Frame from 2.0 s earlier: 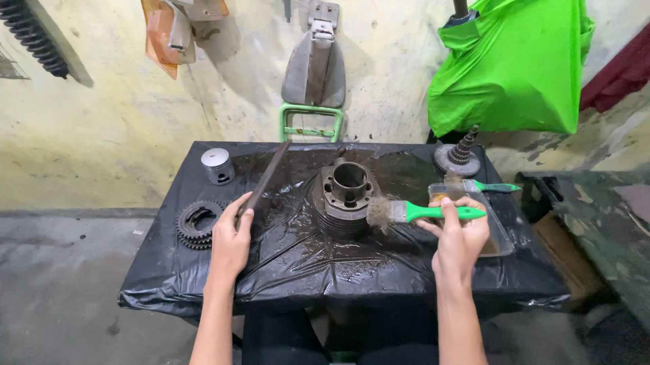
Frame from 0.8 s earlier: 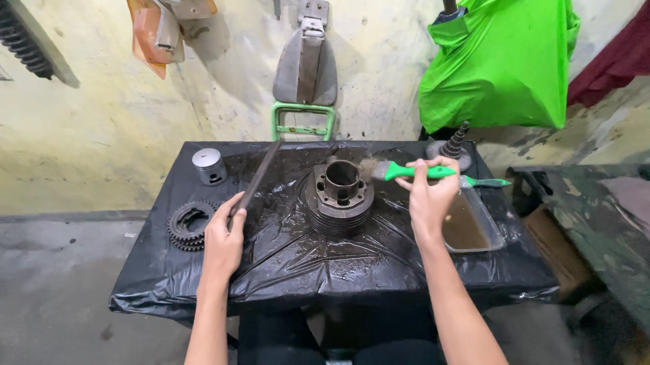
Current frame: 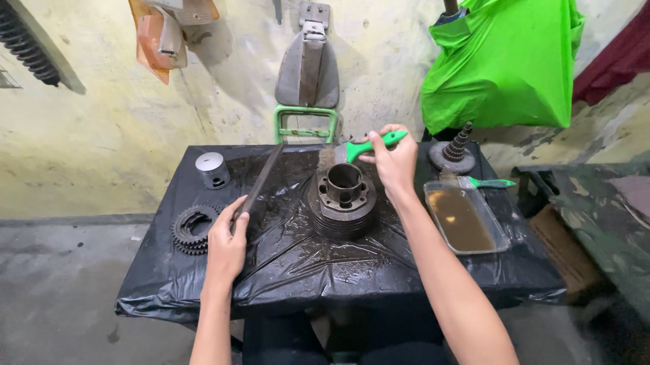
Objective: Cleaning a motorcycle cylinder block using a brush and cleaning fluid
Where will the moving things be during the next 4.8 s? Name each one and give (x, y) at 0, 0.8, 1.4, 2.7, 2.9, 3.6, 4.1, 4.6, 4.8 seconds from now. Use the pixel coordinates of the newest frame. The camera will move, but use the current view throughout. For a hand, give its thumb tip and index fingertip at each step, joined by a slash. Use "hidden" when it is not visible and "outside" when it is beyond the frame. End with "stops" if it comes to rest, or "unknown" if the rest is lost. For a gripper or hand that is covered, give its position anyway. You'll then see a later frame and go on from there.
green-handled paintbrush with frayed bristles: (360, 149) (423, 210) (414, 209) (291, 208) (294, 198) (290, 216) (288, 209) (306, 235) (349, 254)
right hand: (373, 133)/(381, 132) (446, 199)/(457, 204) (437, 202)/(443, 210) (286, 230)/(272, 230) (291, 222)/(276, 218) (282, 239)/(269, 241) (284, 237)/(271, 235) (308, 252)/(304, 256) (362, 269)/(361, 281)

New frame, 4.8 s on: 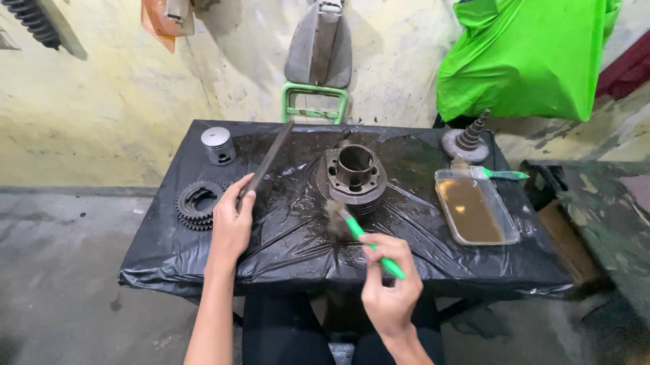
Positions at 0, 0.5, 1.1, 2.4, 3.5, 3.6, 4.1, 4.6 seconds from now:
green-handled paintbrush with frayed bristles: (360, 234) (408, 238) (394, 238) (418, 229) (424, 195) (419, 177) (423, 182) (413, 162)
right hand: (372, 249)/(371, 262) (423, 250)/(423, 263) (412, 244)/(415, 253) (439, 237)/(445, 246) (435, 198)/(442, 205) (433, 176)/(437, 182) (440, 182)/(446, 185) (428, 157)/(433, 160)

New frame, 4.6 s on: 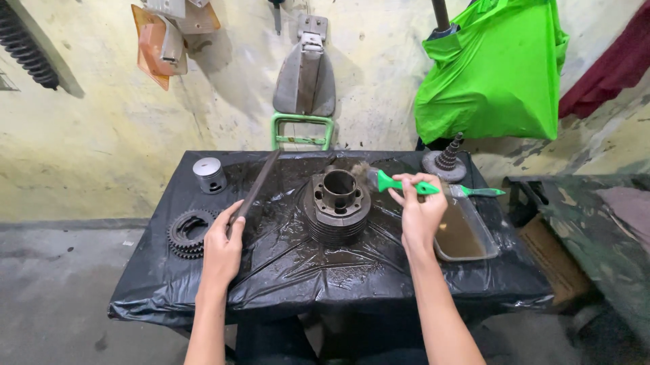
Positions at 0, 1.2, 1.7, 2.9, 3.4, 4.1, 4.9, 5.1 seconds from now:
green-handled paintbrush with frayed bristles: (393, 184) (394, 180) (379, 166) (310, 239) (296, 233) (287, 219) (292, 201) (290, 189)
right hand: (406, 179)/(410, 182) (404, 172)/(409, 177) (388, 161)/(391, 166) (320, 259)/(300, 268) (299, 258)/(282, 256) (283, 244)/(268, 242) (292, 226)/(275, 221) (288, 212)/(274, 207)

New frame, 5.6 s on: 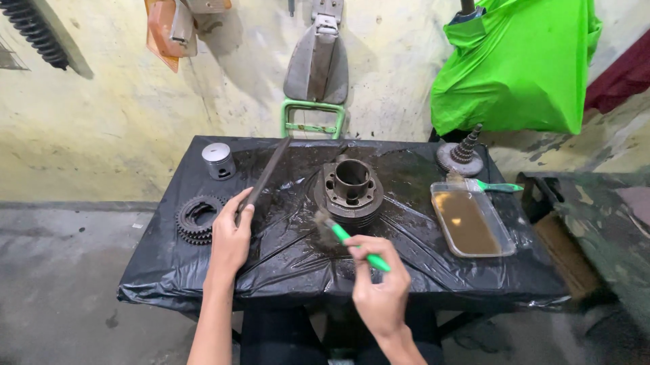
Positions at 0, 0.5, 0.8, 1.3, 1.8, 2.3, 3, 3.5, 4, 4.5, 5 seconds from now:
green-handled paintbrush with frayed bristles: (345, 238) (406, 243) (361, 227) (373, 230) (417, 219) (428, 182) (412, 157) (360, 142) (416, 163) (427, 223) (346, 243)
right hand: (359, 252)/(355, 258) (420, 247)/(421, 255) (373, 226)/(380, 231) (391, 225)/(404, 232) (445, 207)/(451, 214) (452, 166)/(460, 168) (433, 142)/(441, 144) (373, 122)/(380, 121) (436, 148)/(444, 148) (448, 215)/(458, 220) (350, 254)/(350, 254)

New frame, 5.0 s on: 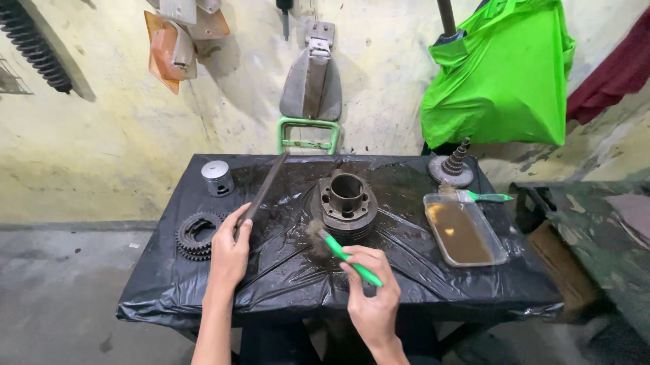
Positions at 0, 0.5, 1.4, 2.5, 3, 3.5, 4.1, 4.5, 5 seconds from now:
green-handled paintbrush with frayed bristles: (341, 252) (412, 240) (381, 249) (404, 227) (401, 238) (398, 234) (399, 264) (391, 195) (354, 276)
right hand: (346, 264)/(346, 263) (424, 251)/(424, 253) (404, 272)/(388, 281) (419, 249)/(413, 260) (417, 261)/(409, 270) (414, 261)/(406, 270) (415, 281)/(411, 290) (400, 193)/(403, 193) (354, 293)/(351, 300)

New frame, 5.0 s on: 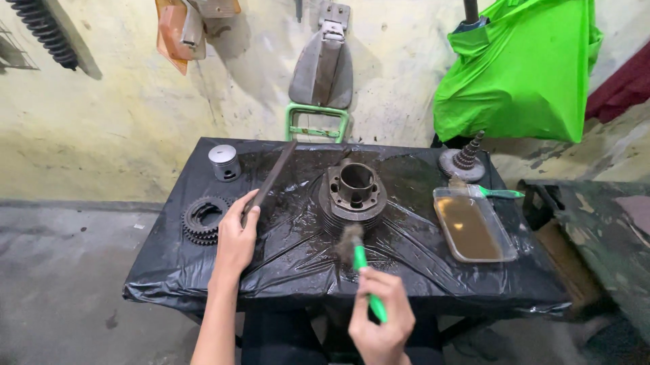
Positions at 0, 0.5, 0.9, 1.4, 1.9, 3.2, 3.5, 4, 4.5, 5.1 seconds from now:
green-handled paintbrush with frayed bristles: (362, 266) (376, 253) (434, 218) (419, 237) (423, 193) (427, 206) (412, 186) (422, 208) (416, 200) (400, 185)
right hand: (361, 283)/(358, 290) (387, 266)/(386, 277) (451, 217)/(462, 217) (434, 238)/(440, 243) (441, 190)/(449, 190) (441, 199)/(452, 204) (425, 182)/(436, 186) (436, 208)/(446, 208) (430, 200)/(438, 200) (409, 184)/(415, 186)

